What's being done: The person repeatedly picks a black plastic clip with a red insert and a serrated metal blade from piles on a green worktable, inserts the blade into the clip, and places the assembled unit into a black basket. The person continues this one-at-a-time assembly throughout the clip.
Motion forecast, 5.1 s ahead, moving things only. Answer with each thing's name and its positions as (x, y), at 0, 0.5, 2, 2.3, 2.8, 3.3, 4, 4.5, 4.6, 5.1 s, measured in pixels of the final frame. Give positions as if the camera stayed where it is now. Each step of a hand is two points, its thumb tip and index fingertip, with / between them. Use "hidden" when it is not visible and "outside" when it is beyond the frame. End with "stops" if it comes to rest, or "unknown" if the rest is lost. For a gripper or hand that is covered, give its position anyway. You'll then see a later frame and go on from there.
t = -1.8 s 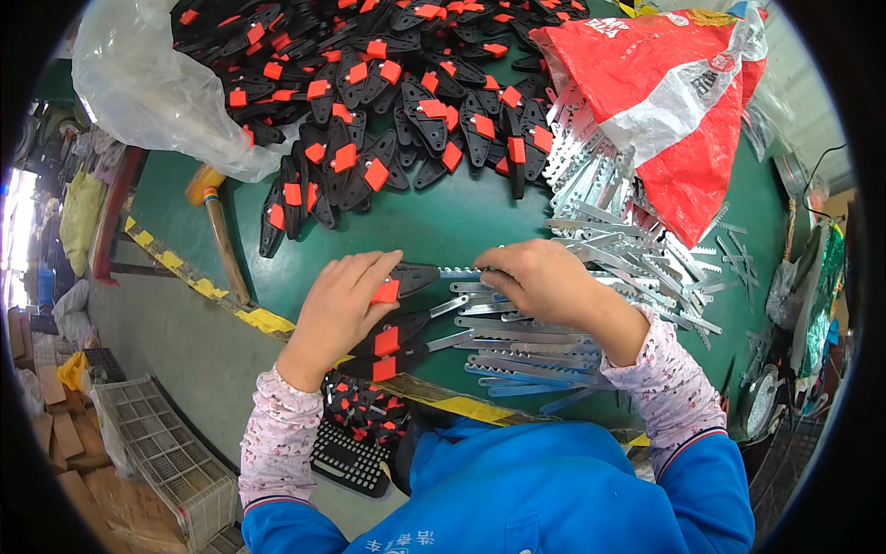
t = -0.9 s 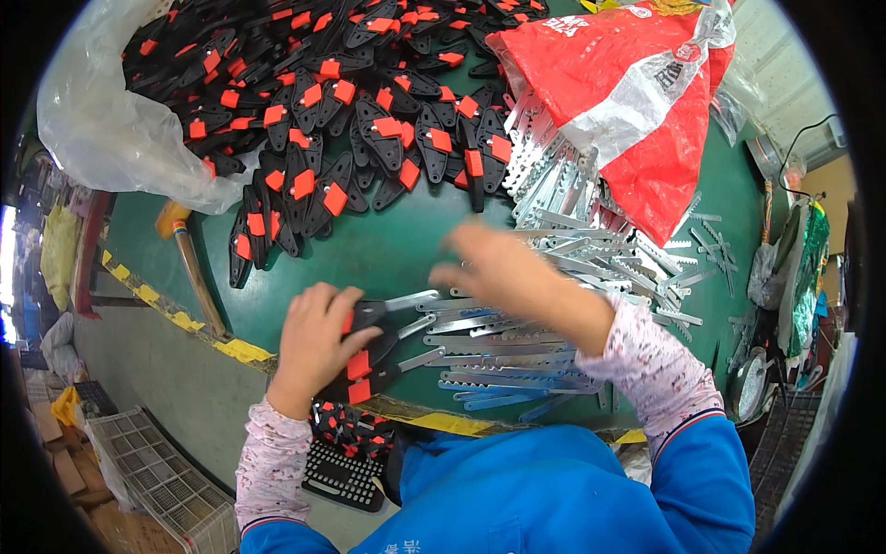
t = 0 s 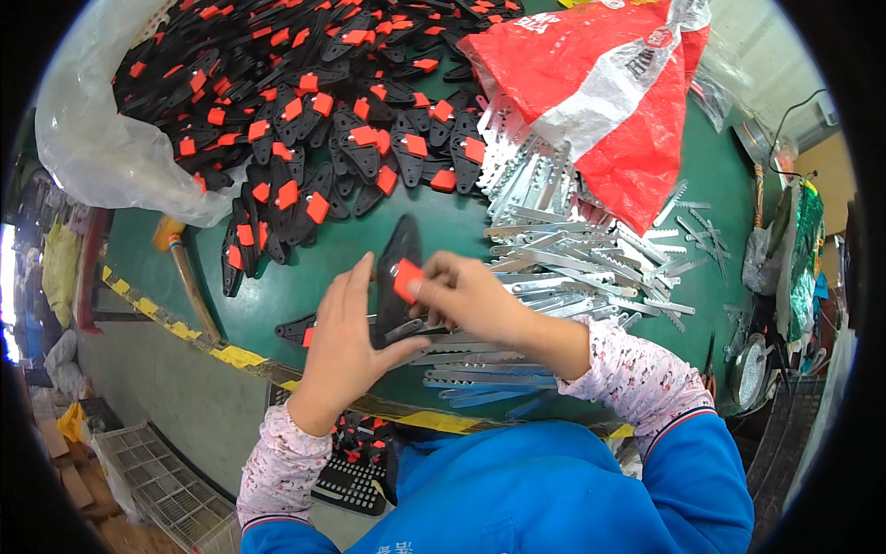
black clip with red insert: (399, 281) (343, 299) (327, 294) (352, 307) (347, 317) (322, 330) (318, 342) hidden hidden hidden
serrated metal blade: hidden hidden (401, 253) (406, 286) (398, 302) (366, 307) (366, 307) (366, 307) (366, 307) hidden
black clip with red insert: hidden hidden hidden hidden hidden hidden (320, 284) (331, 301) (336, 309) (338, 311)
serrated metal blade: hidden hidden hidden hidden hidden hidden (448, 242) (397, 264) (400, 271) (398, 274)
left hand: (406, 335)/(373, 259) (359, 308)/(336, 253) (345, 308)/(325, 257) (363, 327)/(351, 273) (377, 327)/(354, 279) (346, 336)/(336, 300) (332, 301)/(322, 251) (346, 312)/(341, 269) (350, 320)/(349, 273) (352, 326)/(346, 276)
right hand: (408, 287)/(415, 289) (537, 209)/(527, 197) (412, 260)/(410, 249) (410, 290)/(407, 269) (392, 307)/(386, 282) (469, 175)/(456, 127) (435, 240)/(434, 233) (402, 268)/(404, 258) (409, 274)/(411, 263) (413, 285)/(413, 270)

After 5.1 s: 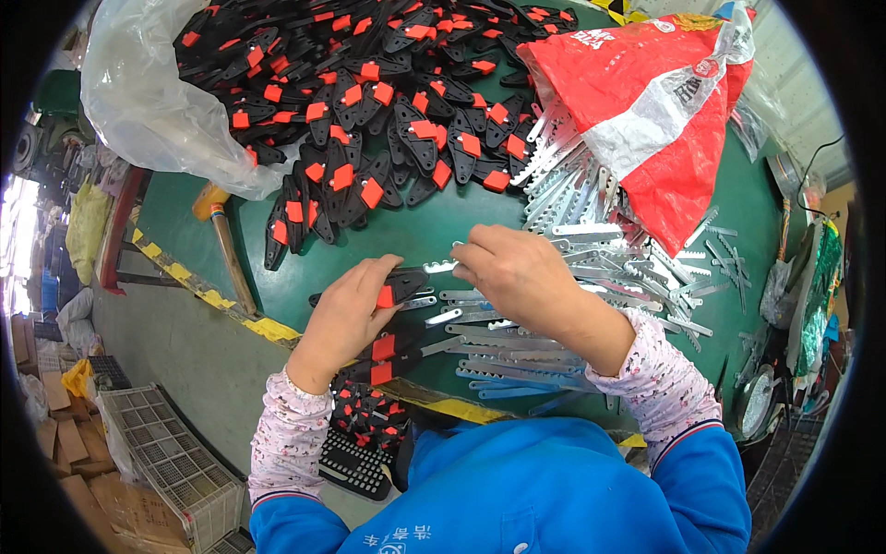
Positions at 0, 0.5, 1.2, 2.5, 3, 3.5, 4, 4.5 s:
black and red clip with blade: (383, 346) (383, 346) (341, 386) hidden hidden hidden hidden hidden
black and red clip with blade: (381, 373) (381, 373) (348, 399) hidden hidden hidden hidden hidden
black clip with red insert: (385, 294) (395, 303) (330, 379) hidden hidden hidden hidden hidden
serrated metal blade: (450, 265) (454, 283) (390, 371) hidden hidden hidden hidden hidden
heap of black and red clips: (364, 100) (364, 100) (364, 100) (377, 109) (378, 124) (375, 104) (377, 111) (361, 106)
left hand: (396, 309)/(397, 261) (401, 320)/(409, 271) (362, 411)/(347, 366) (408, 290)/(359, 237) (411, 347)/(369, 288) (421, 335)/(381, 276) (350, 186)/(312, 132) (247, 151)/(181, 158)
right hand: (462, 276)/(465, 262) (462, 297)/(470, 272) (484, 290)/(492, 264) (438, 175)/(441, 120) (546, 18)/(565, 16) (459, 115)/(486, 91) (416, 22)/(442, 2) (447, 51)/outside

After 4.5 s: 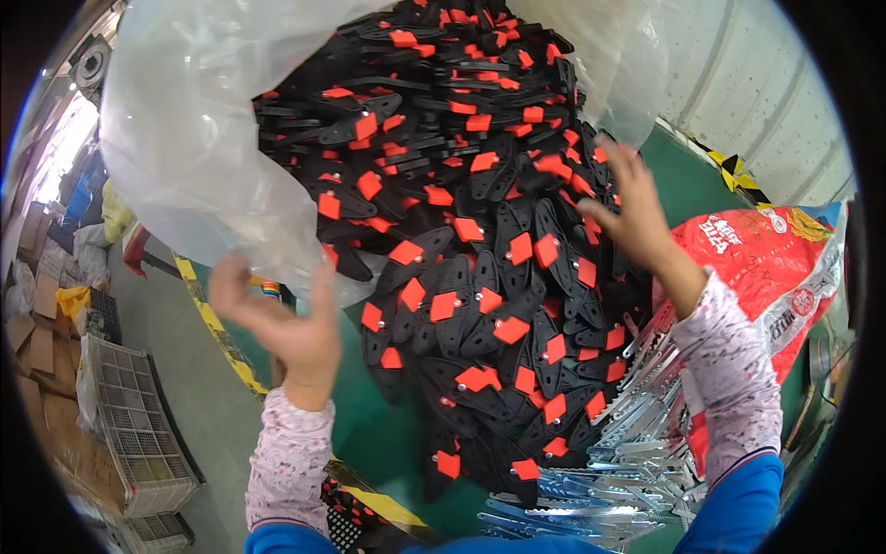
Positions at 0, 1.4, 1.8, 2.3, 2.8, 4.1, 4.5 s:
heap of black and red clips: (464, 229) (470, 351) stops
black clip with red insert: hidden (521, 485) (526, 479) outside outside (443, 523) (440, 524)
small bunch of metal strips: (745, 454) (745, 454) (745, 454) (745, 454) (745, 454) (745, 448) (737, 522)
left hand: (329, 260)/(244, 244) (394, 438)/(349, 392) (417, 472)/(384, 441) outside/(509, 522) outside/(460, 529) (449, 531)/(453, 505) (447, 532)/(445, 506)
right hand: (578, 204)/(595, 136) (593, 408)/(592, 382) (523, 493)/(536, 468) (508, 552)/outside (547, 497)/(552, 490) (744, 442)/(758, 426) (665, 465)/(678, 447)

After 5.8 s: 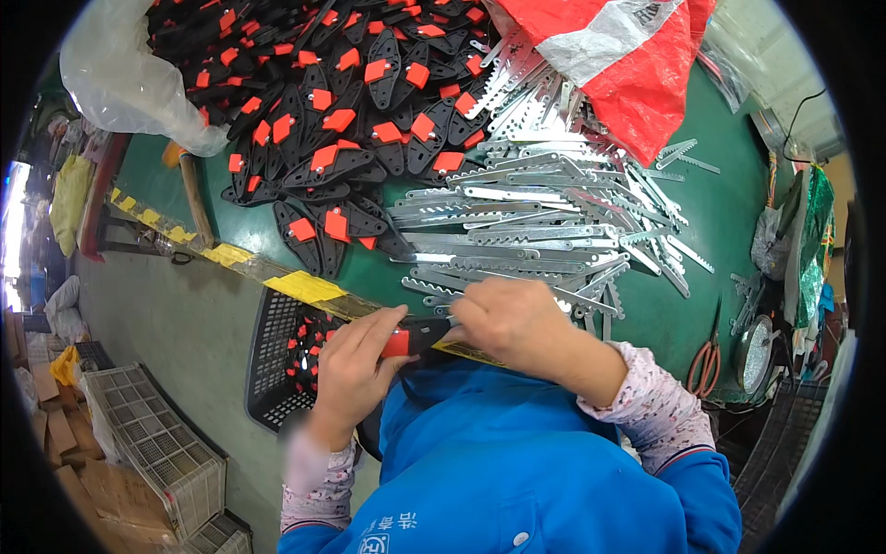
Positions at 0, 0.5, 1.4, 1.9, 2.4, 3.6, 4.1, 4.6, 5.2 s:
black clip with red insert: (377, 230) (371, 234) (355, 319) (349, 324) (359, 332) hidden hidden hidden hidden
serrated metal blade: hidden hidden (453, 214) (403, 275) (411, 305) hidden hidden hidden hidden
black clip with red insert: hidden hidden (375, 231) (375, 231) (375, 231) (350, 319) (352, 327) (347, 337) hidden
serrated metal blade: hidden hidden hidden hidden hidden (432, 202) (410, 241) (386, 294) hidden
black clip with red insert: (334, 233) (334, 233) (334, 233) (334, 233) (334, 233) (334, 233) (334, 233) (334, 233) (343, 271)
left hand: (408, 357)/(399, 308) (340, 361)/(324, 318) (346, 322)/(341, 277) (373, 333)/(340, 278) (381, 348)/(358, 299) (372, 331)/(339, 284) (378, 345)/(346, 295) (375, 339)/(344, 304) (354, 293)/(331, 258)
right hand: (456, 335)/(465, 312) (377, 273)/(378, 237) (453, 225)/(449, 211) (413, 278)/(405, 267) (411, 324)/(392, 288) (415, 205)/(416, 201) (420, 204)/(399, 225) (358, 302)/(331, 288) (371, 326)/(359, 297)

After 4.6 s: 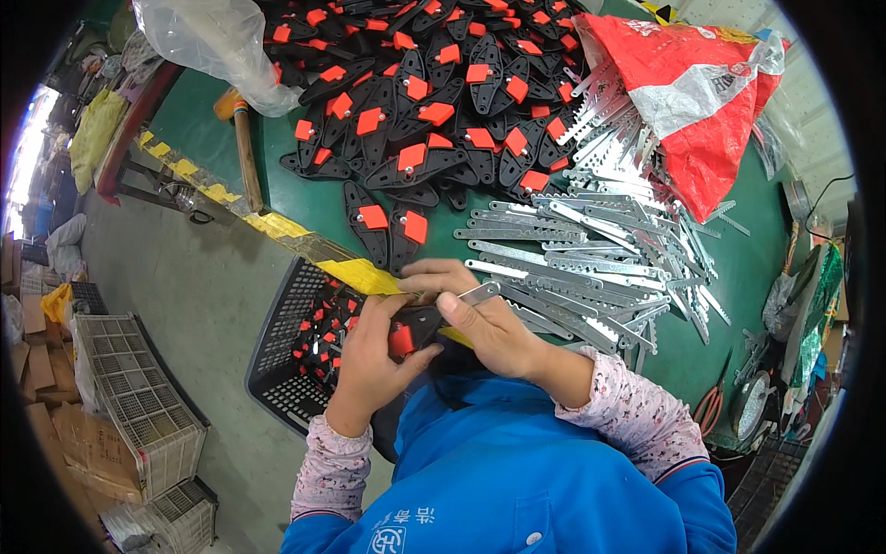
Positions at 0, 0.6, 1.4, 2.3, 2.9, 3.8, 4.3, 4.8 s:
black clip with red insert: (410, 231) (411, 266) (402, 316) (402, 310) (433, 320) (421, 321) (445, 350) (402, 362)
serrated metal blade: hidden hidden (483, 275) (553, 299) hidden hidden hidden hidden
serrated metal blade: hidden hidden hidden hidden (607, 327) (512, 305) (502, 345) (451, 365)
left hand: (431, 341)/(407, 300) (415, 290)/(397, 250) (409, 336)/(408, 282) (405, 325)/(402, 275) (431, 332)/(436, 280) (427, 338)/(426, 282) (439, 367)/(451, 320) (417, 373)/(402, 338)
right hand: (441, 303)/(405, 283) (427, 327)/(420, 296) (475, 283)/(477, 275) (563, 328)/(548, 301) (612, 335)/(617, 316) (529, 316)/(528, 308) (485, 363)/(490, 332) (443, 368)/(451, 349)

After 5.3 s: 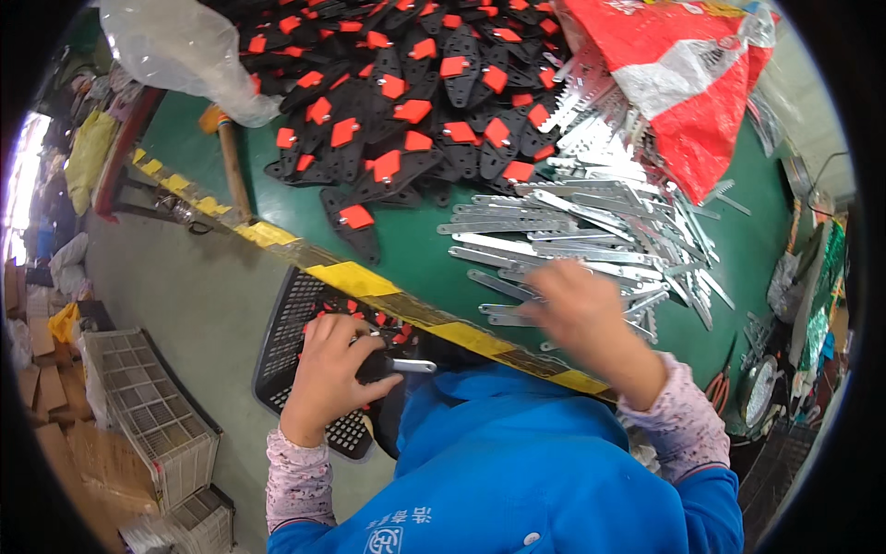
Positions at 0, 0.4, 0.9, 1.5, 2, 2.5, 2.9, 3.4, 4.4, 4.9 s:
black clip with red insert: (353, 220) (350, 220) (391, 297) (413, 312) stops
serrated metal blade: hidden (516, 262) (470, 272) (480, 306) (488, 308) (496, 311) stops
black clip with red insert: hidden hidden (414, 222) (414, 222) (412, 242) (390, 275) (392, 284) (407, 280) hidden hidden
serrated metal blade: hidden hidden hidden hidden hidden (477, 242) (514, 234) (490, 262) (459, 277) (459, 277)
serrated metal blade: hidden hidden hidden hidden hidden hidden hidden hidden (518, 221) (506, 204)
left hand: (390, 378)/(377, 345) (366, 225)/(320, 212) (396, 315)/(391, 264) (425, 336)/(422, 281) (409, 291)/(406, 237) (401, 294)/(387, 223) (407, 309)/(400, 247) (424, 305)/(414, 247) (421, 300)/(405, 233) (402, 296)/(385, 238)
right hand: (517, 316)/(524, 288) (517, 278)/(513, 271) (469, 277)/(470, 267) (475, 316)/(478, 299) (427, 274)/(449, 256) (494, 240)/(487, 226) (513, 219)/(490, 214) (487, 251)/(466, 249) (500, 241)/(508, 223) (500, 214)/(507, 206)

